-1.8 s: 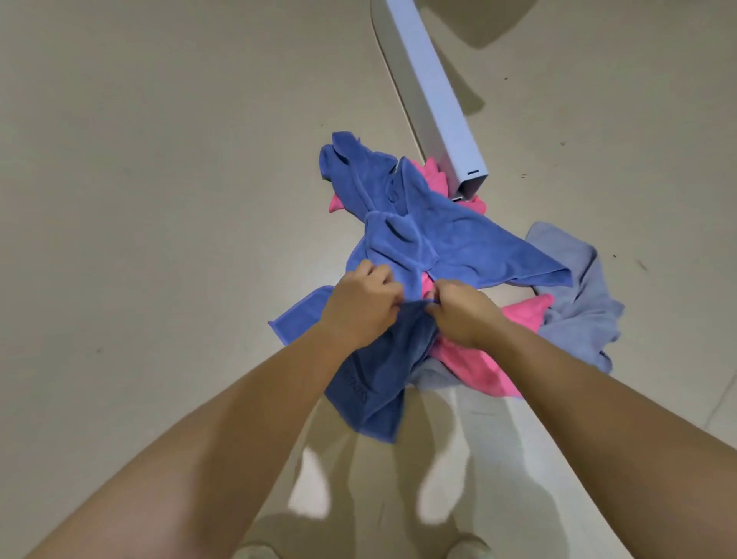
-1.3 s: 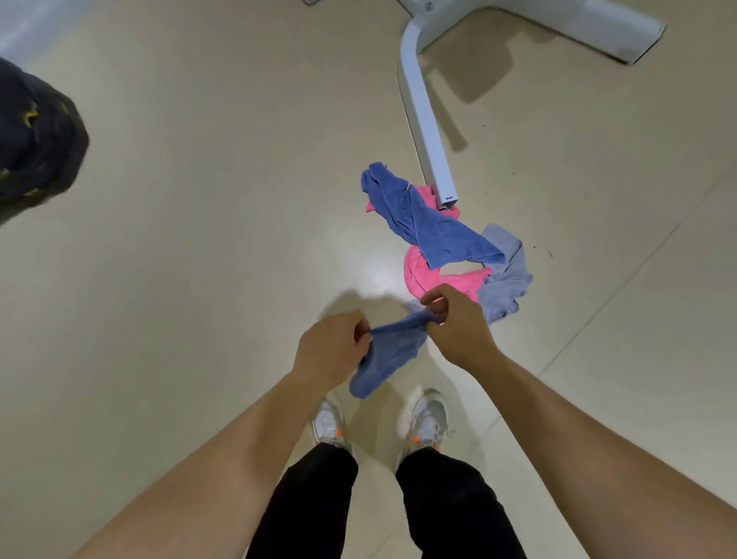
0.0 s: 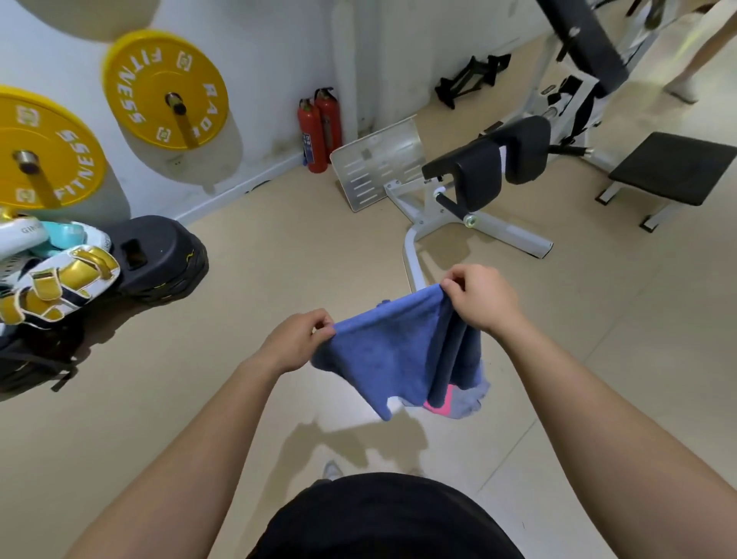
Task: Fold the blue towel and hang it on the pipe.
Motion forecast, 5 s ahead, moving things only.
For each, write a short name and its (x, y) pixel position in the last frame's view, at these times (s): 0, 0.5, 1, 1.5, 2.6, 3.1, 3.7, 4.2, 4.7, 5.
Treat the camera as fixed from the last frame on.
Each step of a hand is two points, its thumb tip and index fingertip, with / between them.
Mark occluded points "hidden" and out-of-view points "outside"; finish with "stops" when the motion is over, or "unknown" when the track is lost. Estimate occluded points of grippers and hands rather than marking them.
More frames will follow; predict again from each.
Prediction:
blue towel: (401, 349) (376, 332) (379, 326) (372, 339) (371, 338) (395, 371) (377, 367) (389, 354) (395, 332) (392, 332)
left hand: (331, 328)/(328, 338) (368, 300)/(367, 303) (306, 311)/(313, 317) (370, 297)/(376, 298) (340, 304)/(343, 303) (375, 343)/(387, 331) (379, 328)/(376, 331) (379, 329)/(387, 323) (318, 361)/(330, 356) (288, 354)/(299, 348)
right hand: (448, 280)/(445, 291) (378, 308)/(375, 313) (399, 291)/(394, 295) (383, 296)/(384, 280) (404, 331)/(405, 334) (409, 343)/(401, 323) (386, 343)/(384, 312) (404, 307)/(386, 289) (434, 272)/(421, 266) (466, 276)/(443, 275)

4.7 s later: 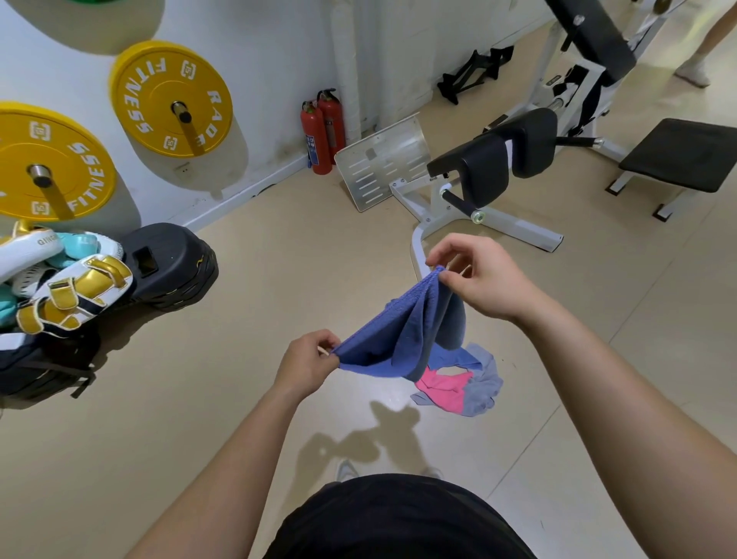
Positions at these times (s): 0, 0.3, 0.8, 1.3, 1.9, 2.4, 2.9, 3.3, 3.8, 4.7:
blue towel: (405, 332) (403, 332) (404, 334) (395, 329) (397, 337) (401, 357) (371, 349) (376, 369) (388, 326) (394, 265)
left hand: (330, 362)/(341, 357) (299, 356)/(310, 350) (315, 335)/(319, 333) (303, 289)/(303, 295) (388, 333)/(393, 333) (395, 341)/(398, 330) (352, 324)/(365, 321) (320, 323)/(337, 321) (366, 312)/(372, 314) (362, 338)/(358, 324)
right hand: (443, 270)/(430, 265) (475, 273)/(452, 273) (488, 283)/(476, 290) (481, 302)/(478, 311) (394, 338)/(398, 339) (409, 358)/(390, 331) (395, 368)/(398, 356) (390, 354)/(390, 348) (416, 338)/(417, 328) (407, 182)/(409, 186)

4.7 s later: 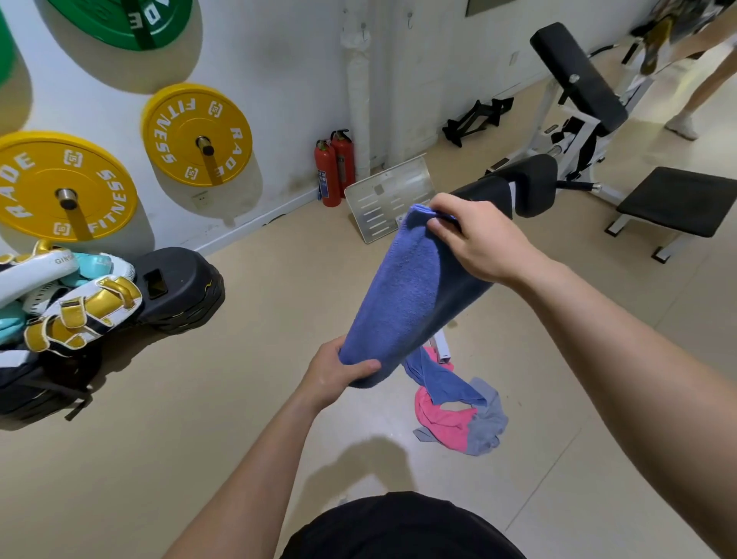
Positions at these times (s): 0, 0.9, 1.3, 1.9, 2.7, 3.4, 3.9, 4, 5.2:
blue towel: (412, 294) (387, 332) (392, 371) (380, 364) (403, 366) (392, 268) (324, 137) (319, 112) (364, 29)
left hand: (378, 364)/(374, 351) (302, 317)/(290, 327) (370, 334)/(372, 342) (371, 346)/(380, 339) (366, 335)/(368, 348) (365, 245)/(355, 257) (301, 116)/(300, 122) (298, 93)/(298, 100) (353, 21)/(353, 22)
right hand: (429, 219)/(430, 222) (475, 289)/(477, 305) (412, 339)/(415, 353) (401, 370)/(387, 353) (416, 351)/(420, 345) (413, 242)/(417, 251) (337, 118)/(343, 127) (335, 99)/(337, 103) (373, 24)/(374, 26)

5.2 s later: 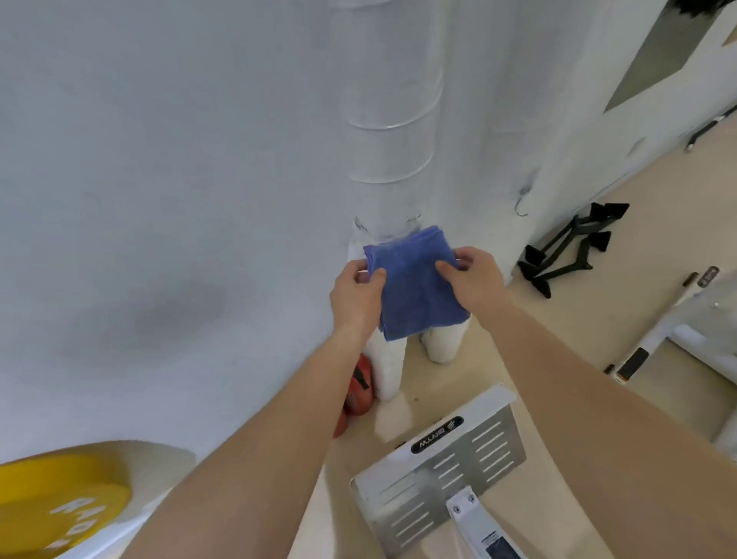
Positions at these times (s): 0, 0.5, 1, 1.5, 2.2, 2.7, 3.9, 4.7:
left hand: (382, 271)/(381, 270) (370, 285)/(368, 282) (375, 295)/(369, 299) (408, 294)/(403, 270) (401, 295)/(401, 279) (398, 296)/(399, 275) (402, 293)/(401, 275) (391, 299)/(388, 274)
right hand: (440, 264)/(441, 263) (430, 282)/(432, 282) (415, 261)/(423, 268) (423, 264)/(427, 254) (426, 291)/(420, 278) (430, 289)/(425, 255) (422, 286)/(415, 266) (426, 301)/(436, 260)

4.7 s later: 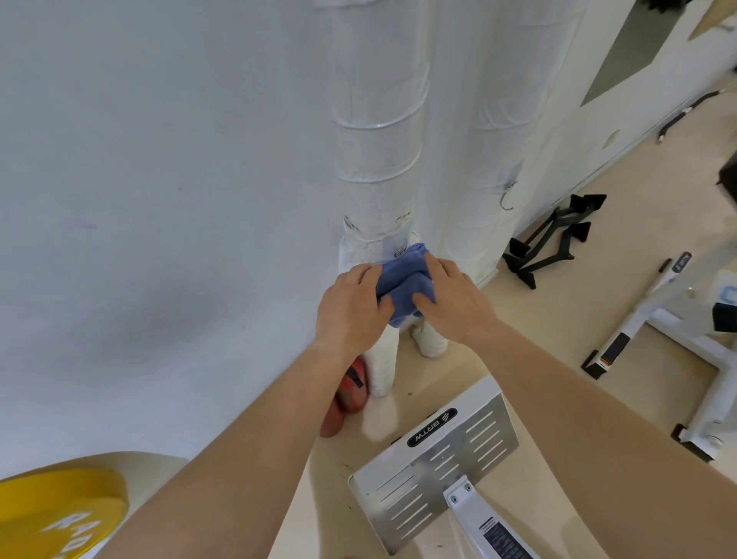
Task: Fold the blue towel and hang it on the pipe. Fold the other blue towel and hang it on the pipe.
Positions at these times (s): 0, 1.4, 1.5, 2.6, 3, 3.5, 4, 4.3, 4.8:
blue towel: (403, 284) (398, 328) stops
left hand: (385, 295)/(380, 272) outside outside outside outside outside outside outside unknown
right hand: (418, 296)/(426, 256) outside outside unknown

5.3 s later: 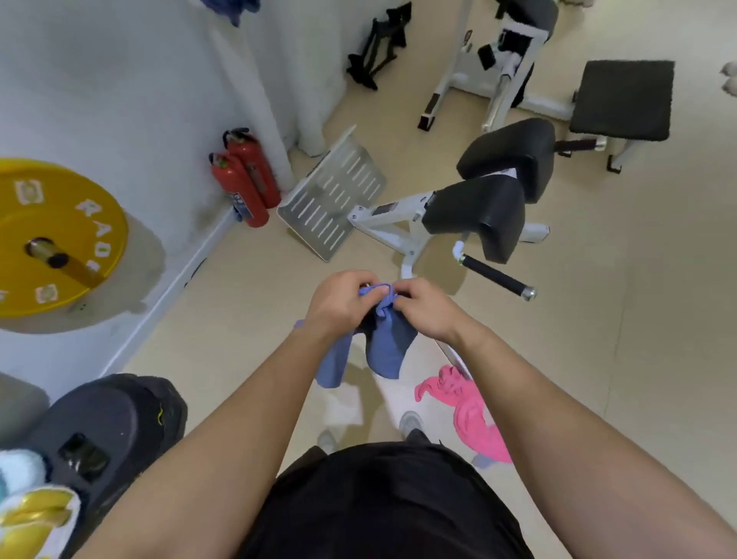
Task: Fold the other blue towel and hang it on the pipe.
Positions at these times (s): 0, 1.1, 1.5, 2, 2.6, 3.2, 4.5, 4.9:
blue towel: (380, 334) (318, 341) (312, 328) (318, 303) (322, 312) (330, 332) (338, 320) (338, 330)
left hand: (382, 289)/(376, 302) (303, 295)/(310, 297) (258, 328)/(267, 310) (233, 354)/(250, 341) (288, 305)/(290, 301) (296, 319)/(315, 301) (314, 302)/(315, 288) (318, 327)/(321, 324)
right hand: (396, 302)/(390, 313) (317, 299)/(322, 304) (303, 289)/(309, 298) (352, 245)/(351, 253) (349, 291)/(337, 268) (334, 300)/(327, 297) (327, 288)/(317, 295) (325, 267)/(319, 279)

